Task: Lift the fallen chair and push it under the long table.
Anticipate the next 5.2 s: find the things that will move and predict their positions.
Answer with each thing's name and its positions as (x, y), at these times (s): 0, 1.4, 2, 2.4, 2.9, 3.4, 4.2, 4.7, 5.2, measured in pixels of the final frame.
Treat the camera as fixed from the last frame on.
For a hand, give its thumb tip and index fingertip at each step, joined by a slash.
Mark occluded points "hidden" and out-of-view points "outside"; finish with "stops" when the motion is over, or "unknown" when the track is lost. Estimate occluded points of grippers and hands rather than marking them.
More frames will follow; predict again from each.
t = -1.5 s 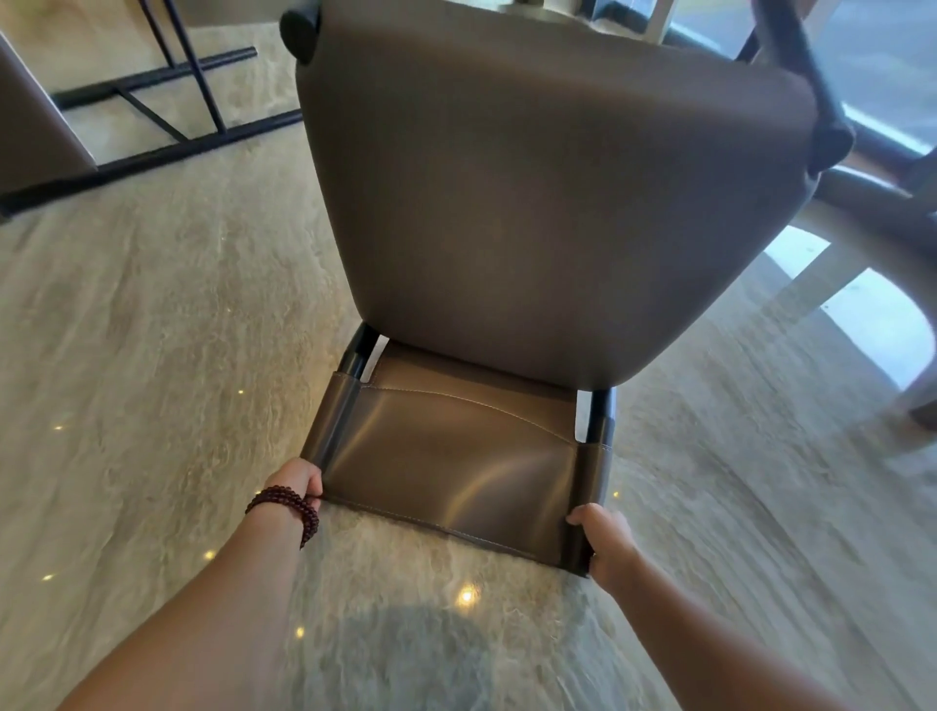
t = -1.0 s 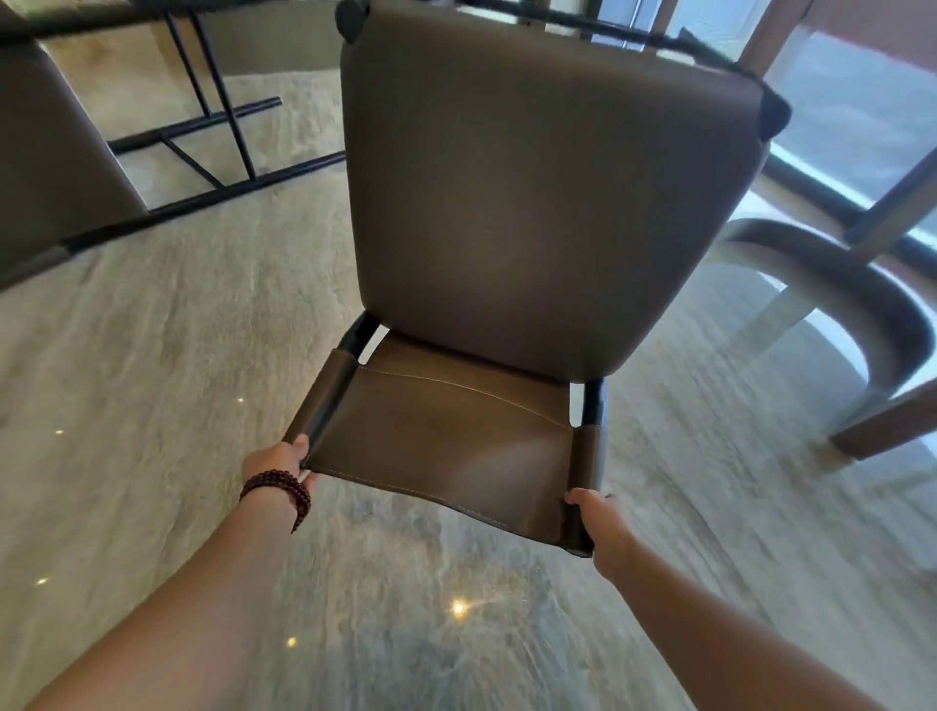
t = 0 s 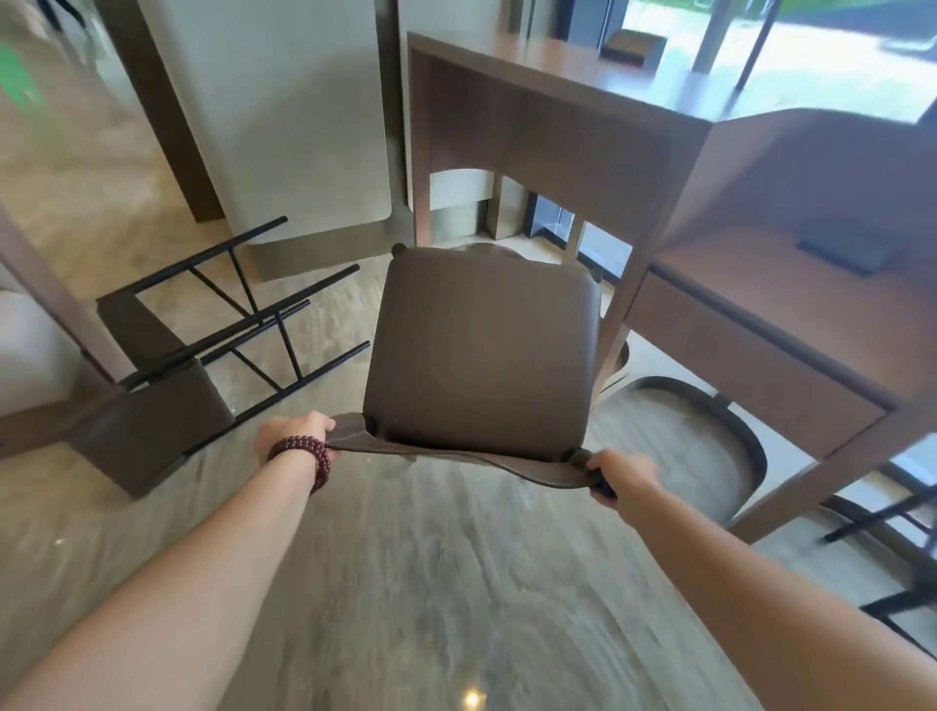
brown leather bar chair with black legs: (476, 403) (498, 245) (485, 231) (488, 203) (499, 159) (504, 138) (516, 138) (539, 157) (534, 163)
left hand: (334, 424)/(320, 431) (450, 242)/(458, 219) (451, 220)/(454, 218) (461, 189)/(461, 188) (479, 129)/(477, 129) (499, 105)/(501, 107) (515, 116)/(516, 118) (531, 143)/(533, 149) (514, 150)/(518, 160)
right hand: (591, 468)/(598, 471) (545, 244)/(547, 239) (536, 231)/(540, 233) (539, 199)/(541, 200) (548, 140)/(549, 142) (560, 123)/(565, 123) (575, 133)/(577, 139) (592, 164)/(591, 171) (583, 177)/(583, 180)

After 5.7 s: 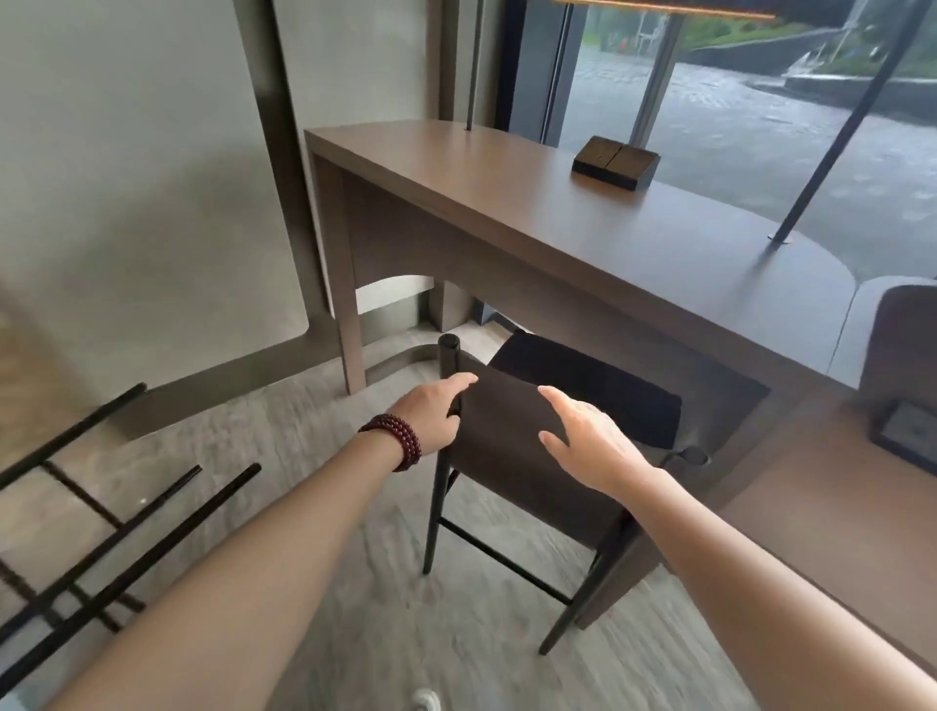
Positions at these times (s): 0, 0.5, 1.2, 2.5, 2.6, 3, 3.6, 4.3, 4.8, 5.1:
brown leather bar chair with black legs: (73, 572) (73, 572) (73, 572) outside outside outside outside outside outside (32, 484)
left hand: (450, 412)/(474, 373) (277, 547)/(247, 473) outside outside outside outside outside outside outside outside
right hand: (540, 431)/(541, 383) (360, 521)/(367, 450) outside outside outside outside outside outside outside outside

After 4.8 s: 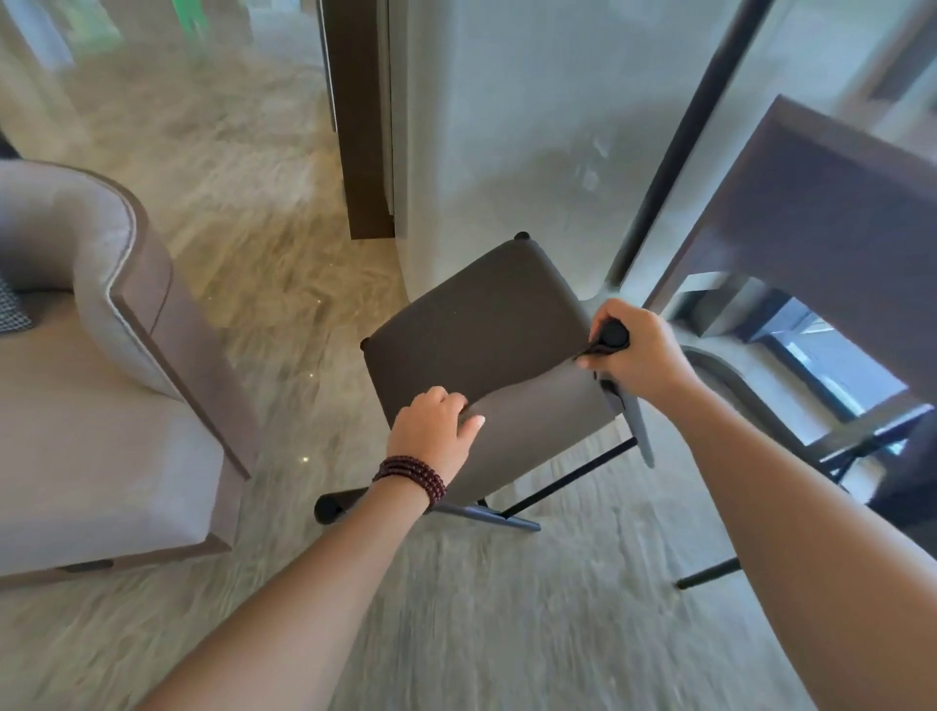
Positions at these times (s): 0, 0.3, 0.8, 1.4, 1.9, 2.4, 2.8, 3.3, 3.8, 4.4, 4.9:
brown leather bar chair with black legs: (505, 396) (565, 397) (660, 410) (723, 417) (766, 420) (780, 408) (797, 424) (780, 423) (766, 384) (743, 307) (742, 302)
left hand: (476, 411)/(459, 409) (531, 432)/(492, 430) (635, 395)/(589, 402) (708, 380)/(691, 381) (738, 365)/(766, 357) (775, 350)/(791, 348) (810, 345)/(774, 388) (799, 342)/(770, 349) (760, 309)/(766, 304) (745, 208)/(744, 208) (739, 221)/(743, 219)
right hand: (578, 367)/(596, 343) (684, 373)/(709, 351) (804, 422)/(806, 391) (817, 420)/(832, 405) (857, 395)/(868, 389) (878, 381)/(888, 379) outside/(912, 455) (931, 379)/(898, 409) (871, 362)/(877, 357) (805, 255)/(813, 260) (801, 269)/(811, 273)

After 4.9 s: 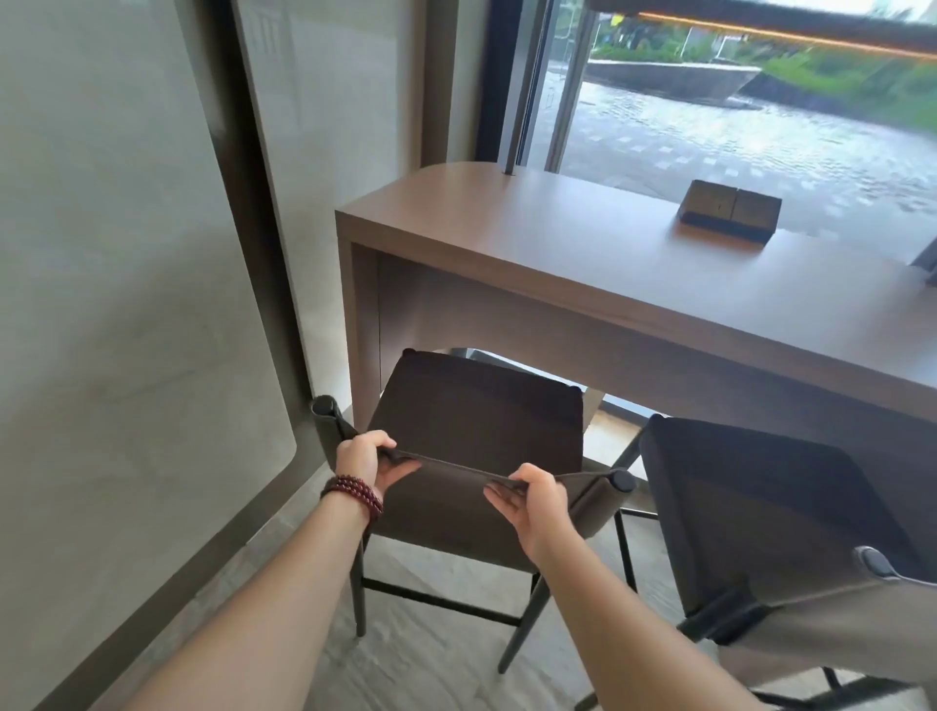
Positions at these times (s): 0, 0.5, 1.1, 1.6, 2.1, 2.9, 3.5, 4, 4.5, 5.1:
brown leather bar chair with black legs: (461, 491) (476, 458) (475, 462) (475, 462) (475, 462) (466, 460) (457, 425) (467, 428) (460, 420) (460, 420)
left hand: (396, 443)/(399, 437) (414, 388)/(411, 395) (466, 447)/(477, 446) (514, 684)/(521, 644) (438, 666)/(467, 611) (333, 395)/(389, 360) (347, 339)/(380, 312) (361, 342)/(391, 317) (447, 401)/(477, 366) (598, 464)/(608, 434)
right hand: (506, 478)/(515, 470) (518, 419)/(525, 437) (545, 495)/(545, 475) (645, 665)/(635, 610) (623, 650)/(582, 600) (600, 476)/(571, 418) (574, 446)/(557, 411) (568, 449)/(558, 403) (520, 433)/(513, 380) (657, 457)/(655, 436)

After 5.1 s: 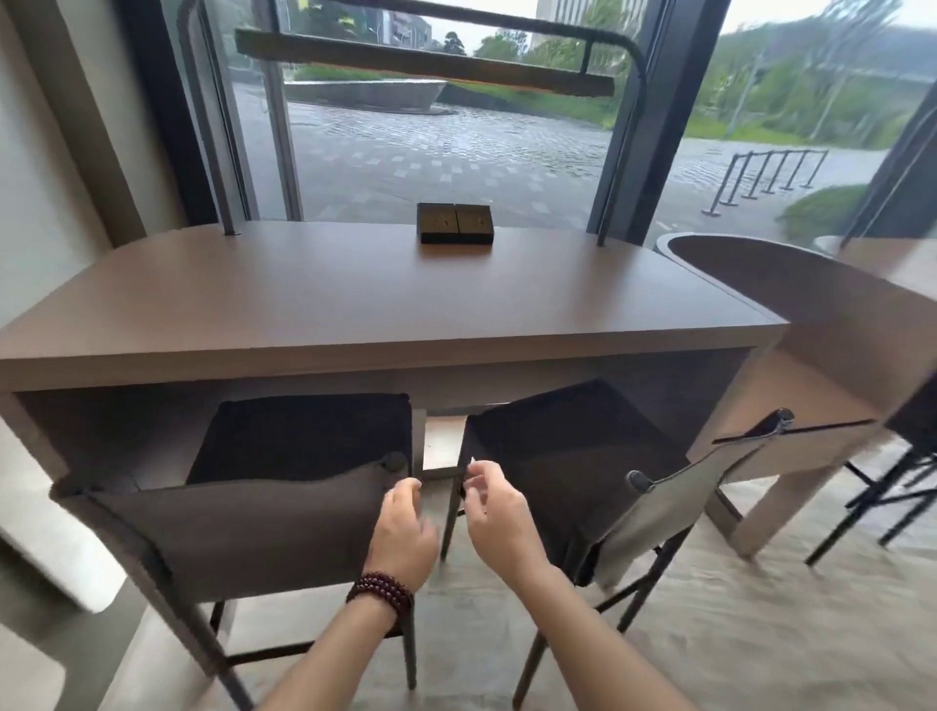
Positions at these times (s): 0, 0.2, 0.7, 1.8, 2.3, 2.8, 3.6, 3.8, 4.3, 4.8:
brown leather bar chair with black legs: (615, 506) (615, 506) (615, 506) (584, 492) (567, 491) (577, 492) (574, 486) (577, 485) (586, 480) (586, 477)
left hand: (424, 520)/(423, 484) (539, 519)/(535, 508) (651, 504)/(650, 517) (565, 456)/(562, 456) unknown
right hand: (469, 487)/(462, 466) (541, 504)/(526, 495) (679, 495)/(665, 482) (678, 446)/(678, 444) (665, 450)/(662, 441) (666, 457)/(662, 451) (648, 448)/(648, 450) (661, 446)/(659, 447) (665, 437)/(664, 441) (712, 447)/(701, 447)

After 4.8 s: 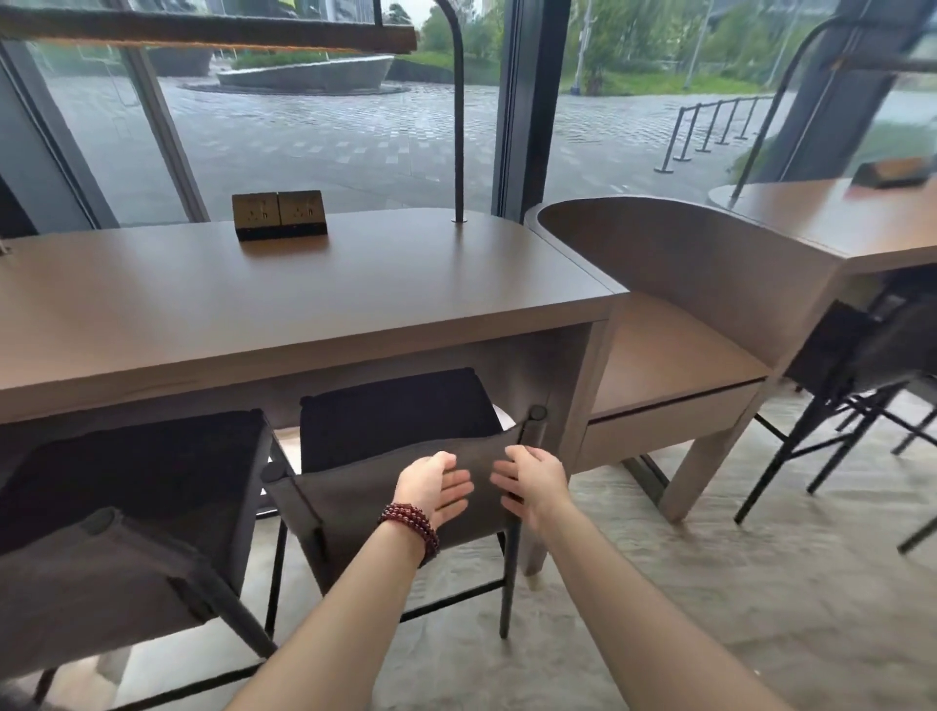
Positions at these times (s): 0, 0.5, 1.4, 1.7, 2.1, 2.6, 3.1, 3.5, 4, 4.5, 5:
dark leather bar chair with black legs: (864, 359) (864, 359) (864, 359) (864, 359) (864, 359) (864, 359) (879, 343) (890, 344) (885, 342) (895, 333) (895, 333)
left hand: (450, 458)/(460, 464) (697, 509)/(709, 507) outside outside outside outside (914, 295)/(891, 311) (917, 287)/(928, 295) (906, 305)/(890, 308) outside outside
right hand: (508, 449)/(508, 448) (783, 516)/(776, 518) outside outside outside outside outside outside outside outside outside

